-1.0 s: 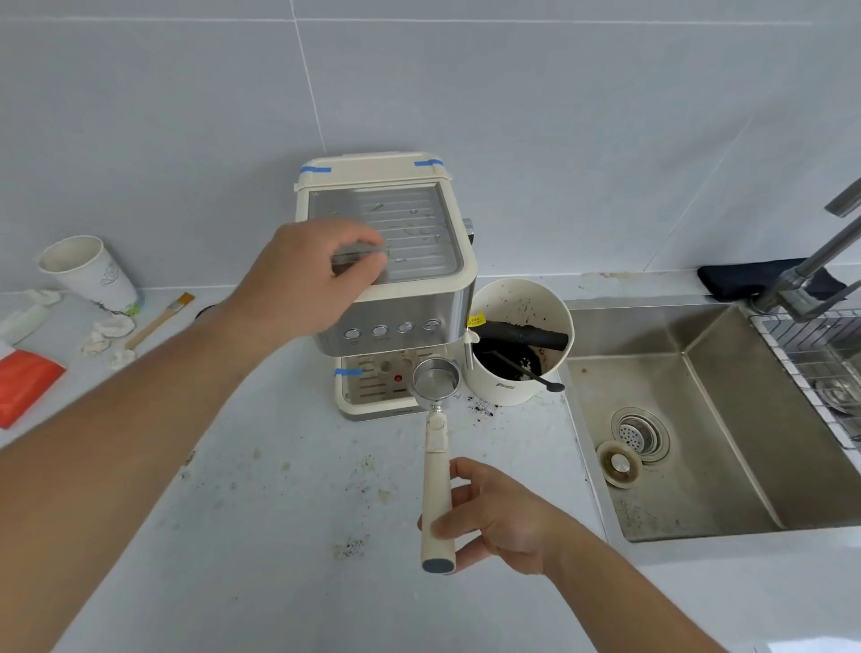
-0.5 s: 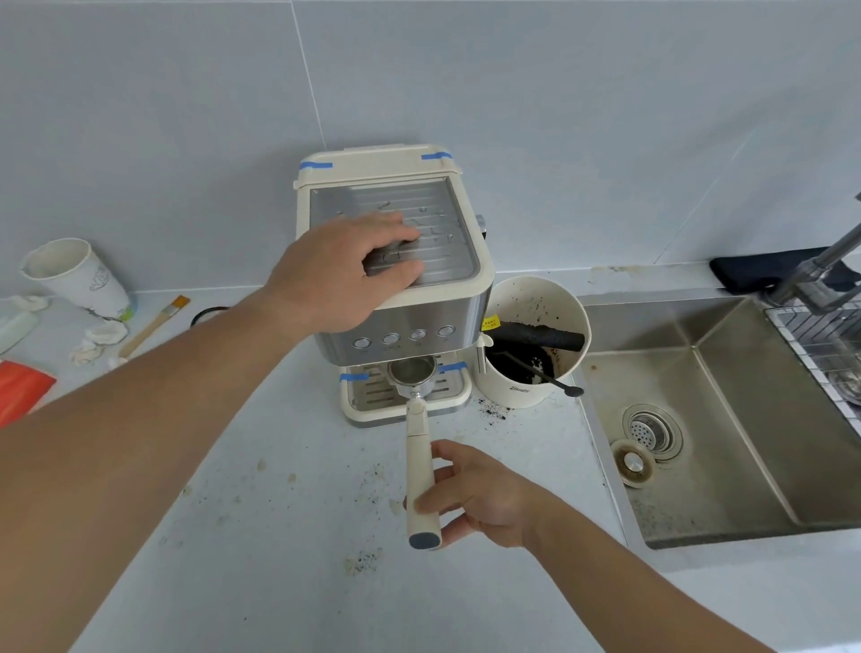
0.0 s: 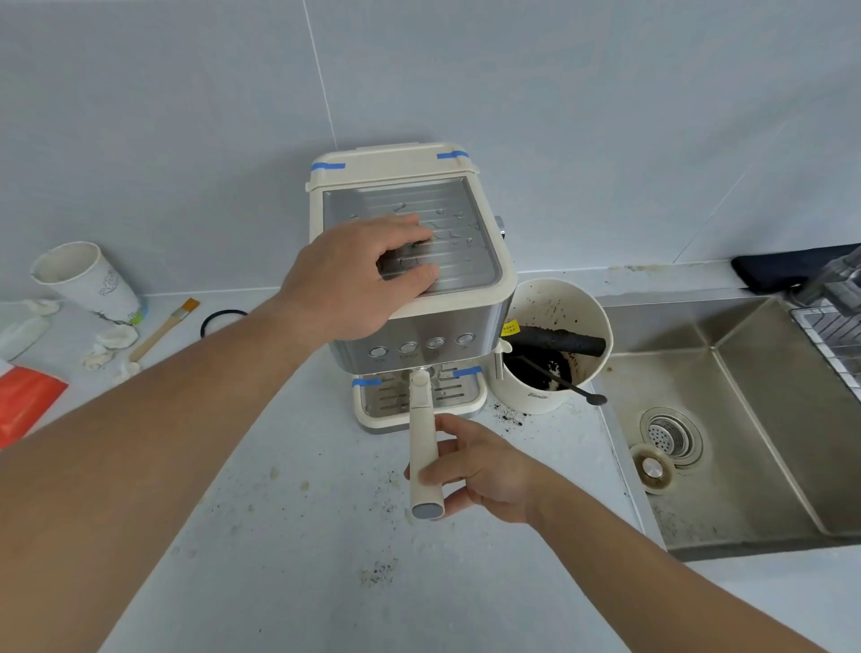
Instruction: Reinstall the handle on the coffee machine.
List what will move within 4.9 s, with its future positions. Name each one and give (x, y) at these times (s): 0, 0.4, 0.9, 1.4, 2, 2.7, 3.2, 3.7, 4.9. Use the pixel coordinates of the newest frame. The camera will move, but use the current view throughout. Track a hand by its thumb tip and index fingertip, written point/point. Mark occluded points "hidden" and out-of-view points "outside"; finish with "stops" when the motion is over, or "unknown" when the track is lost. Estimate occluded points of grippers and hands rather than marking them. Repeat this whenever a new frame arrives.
cream-handled portafilter: (422, 431) (419, 417) (408, 407) (393, 412) (361, 400) (352, 397) (352, 402) (341, 399) (396, 417)
right hand: (420, 483)/(409, 434) (414, 469)/(402, 426) (397, 451)/(391, 403) (376, 458)/(377, 408) (332, 423)/(351, 390) (317, 416)/(345, 384) (311, 431)/(340, 392) (303, 423)/(332, 386) (369, 463)/(379, 405)

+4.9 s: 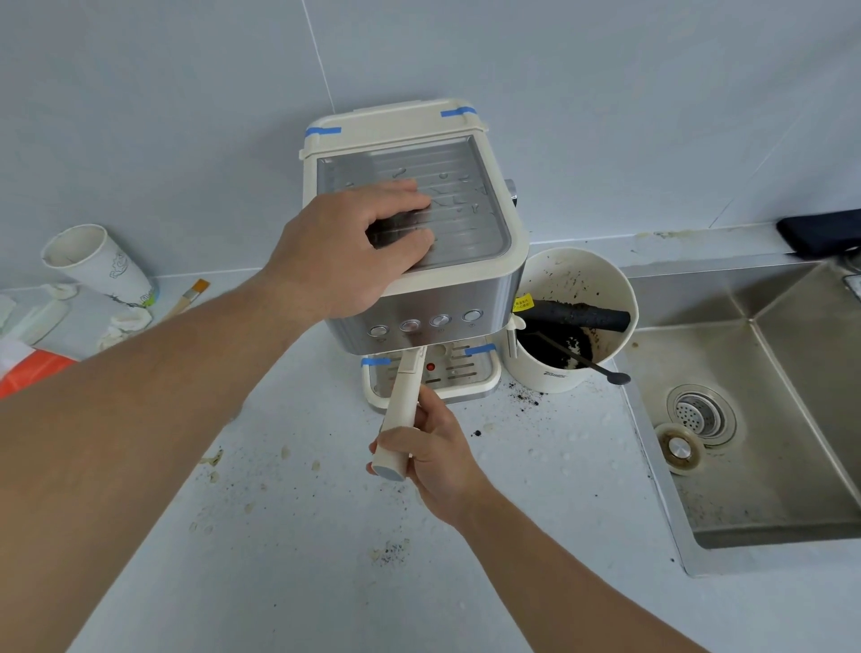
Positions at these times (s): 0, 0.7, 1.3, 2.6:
cream-handled portafilter: (402, 399) (379, 388) (341, 380) (427, 394)
right hand: (374, 446)/(385, 386) (348, 416)/(364, 372) (301, 396)/(335, 358) (397, 442)/(401, 388)

